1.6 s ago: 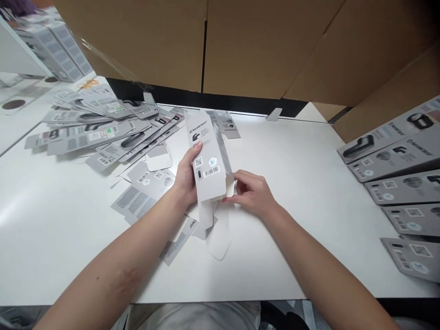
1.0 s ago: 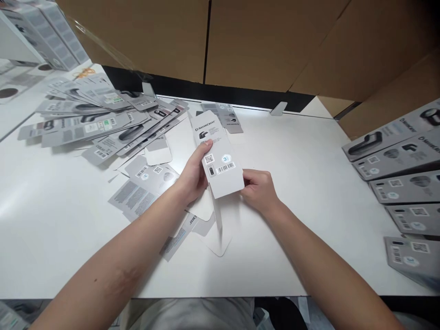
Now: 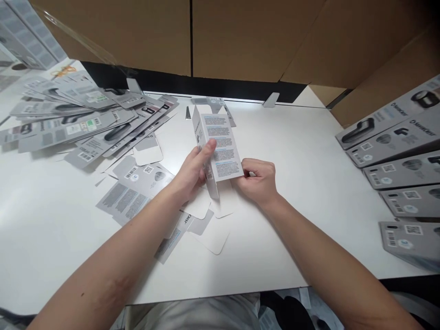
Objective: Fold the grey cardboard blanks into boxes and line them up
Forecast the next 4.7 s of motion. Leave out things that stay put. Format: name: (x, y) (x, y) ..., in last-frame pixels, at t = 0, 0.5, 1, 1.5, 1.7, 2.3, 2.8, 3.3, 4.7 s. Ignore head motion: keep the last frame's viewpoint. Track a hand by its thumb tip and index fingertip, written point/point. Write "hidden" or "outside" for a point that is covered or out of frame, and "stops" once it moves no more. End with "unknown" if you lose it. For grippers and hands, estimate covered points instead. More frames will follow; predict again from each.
grey printed cardboard box blank: (217, 148) (194, 137) (193, 133) (192, 139) (193, 138) (205, 141) (211, 142) (215, 143) (179, 128)
left hand: (220, 138)/(223, 143) (187, 126)/(194, 124) (191, 123)/(197, 126) (183, 123)/(193, 130) (184, 123)/(197, 131) (204, 133)/(215, 137) (210, 134)/(225, 149) (207, 132)/(228, 146) (189, 121)/(196, 124)
right hand: (233, 170)/(248, 183) (219, 177)/(231, 168) (242, 152)/(244, 155) (234, 163)/(229, 165) (231, 167)/(226, 170) (234, 180)/(233, 188) (227, 172)/(227, 187) (230, 164)/(233, 185) (238, 157)/(248, 167)

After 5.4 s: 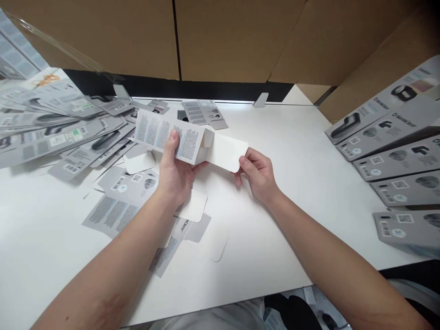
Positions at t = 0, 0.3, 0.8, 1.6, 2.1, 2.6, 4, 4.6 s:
grey printed cardboard box blank: (173, 138) (181, 138) (181, 138) (177, 143) (186, 141) (197, 144) (196, 144) (185, 139)
left hand: (175, 124)/(191, 129) (187, 129)/(200, 136) (183, 127)/(198, 133) (173, 127)/(189, 131) (178, 124)/(198, 131) (209, 139)/(213, 142) (211, 141)/(213, 143) (196, 130)/(205, 138)
right hand: (236, 156)/(240, 169) (233, 167)/(229, 176) (230, 161)/(236, 184) (228, 168)/(229, 168) (217, 182)/(233, 138) (219, 172)/(232, 136) (217, 180)/(231, 137) (218, 179)/(236, 131)

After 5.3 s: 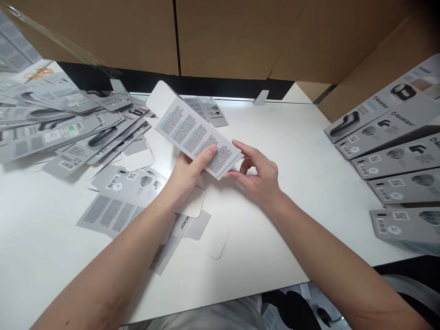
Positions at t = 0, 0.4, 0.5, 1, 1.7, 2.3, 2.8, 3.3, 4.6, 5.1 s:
grey printed cardboard box blank: (197, 137) (198, 137) (198, 136) (199, 138) (203, 138) (202, 140) (200, 139) (220, 132) outside outside
left hand: (218, 145)/(212, 140) (222, 148)/(215, 142) (222, 147)/(215, 142) (216, 142)/(216, 141) (222, 148)/(218, 144) (224, 151)/(220, 149) (222, 149)/(218, 148) (237, 176)/(214, 149) (230, 174)/(222, 156) (228, 175)/(223, 157)
right hand: (223, 176)/(230, 143) (223, 176)/(230, 145) (223, 175)/(230, 145) (234, 164)/(230, 146) (235, 166)/(231, 152) (234, 168)/(233, 157) (216, 180)/(229, 153) (236, 178)/(245, 136) (425, 231)/outside (415, 225)/outside

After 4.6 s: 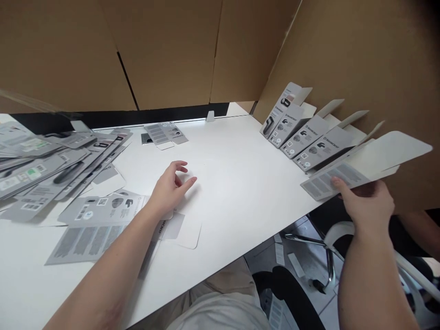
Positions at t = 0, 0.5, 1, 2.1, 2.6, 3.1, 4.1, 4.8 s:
grey printed cardboard box blank: (354, 171) (345, 166) (303, 173) (303, 173) (303, 173) hidden hidden hidden
grey printed cardboard box blank: (95, 225) (95, 225) (95, 225) (153, 204) (177, 185) (171, 165) (162, 173) (165, 176)
left hand: (194, 178)/(187, 166) (193, 179)/(187, 167) (184, 166)/(178, 161) (173, 158)/(168, 165) (177, 173)/(170, 177) (160, 157)/(157, 160) (147, 151)/(169, 154) (154, 159)/(176, 161)
right hand: (330, 183)/(353, 177) (324, 181)/(340, 176) (235, 203)/(238, 187) (184, 170)/(186, 167) (210, 143)/(209, 152) (180, 176)/(186, 150) (166, 213)/(164, 164) (181, 180)/(162, 168)

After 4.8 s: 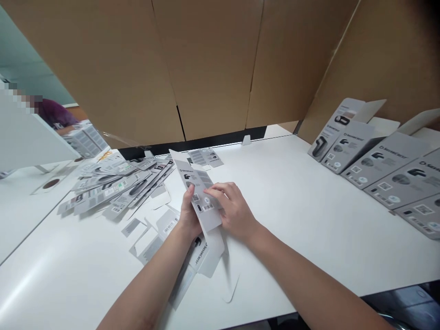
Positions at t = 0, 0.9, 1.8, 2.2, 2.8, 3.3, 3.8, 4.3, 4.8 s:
grey printed cardboard box blank: (201, 197) (196, 187) (204, 196) (201, 188) (198, 190) (190, 192) (196, 194) (192, 190) (197, 192)
left hand: (194, 183)/(211, 184) (203, 180)/(196, 181) (196, 177)/(194, 179) (191, 175)/(195, 175) (192, 179)/(196, 181) (181, 177)/(197, 178) (187, 177)/(205, 180) (183, 176)/(200, 177) (187, 177)/(199, 179)
right hand: (215, 203)/(199, 191) (225, 193)/(219, 185) (214, 192)/(219, 195) (218, 187)/(221, 177) (213, 213)/(211, 184) (213, 211)/(215, 211) (204, 230)/(216, 221) (202, 216)/(214, 211) (207, 224)/(216, 213)

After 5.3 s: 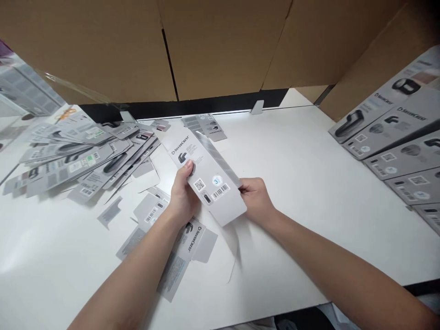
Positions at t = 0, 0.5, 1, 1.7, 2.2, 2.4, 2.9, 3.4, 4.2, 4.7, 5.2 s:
grey printed cardboard box blank: (205, 172) (204, 161) (191, 160) (186, 156) (192, 163) (197, 164) (203, 163) (211, 154) (169, 159) stops
left hand: (193, 158)/(201, 163) (200, 158)/(210, 158) (179, 158)/(201, 154) (181, 149)/(196, 153) (183, 151)/(195, 155) (189, 153)/(202, 161) (195, 160)/(213, 161) (194, 163)/(218, 159) (164, 148)/(175, 142) (170, 149)/(181, 140) (164, 148)/(179, 145)
right hand: (223, 190)/(235, 202) (218, 190)/(229, 198) (214, 192)/(222, 194) (231, 175)/(230, 175) (222, 193)/(226, 190) (222, 196)/(227, 194) (222, 194)/(231, 206) (227, 184)/(235, 197) (233, 171)/(242, 185) (235, 173)/(249, 186) (237, 176)/(242, 190)

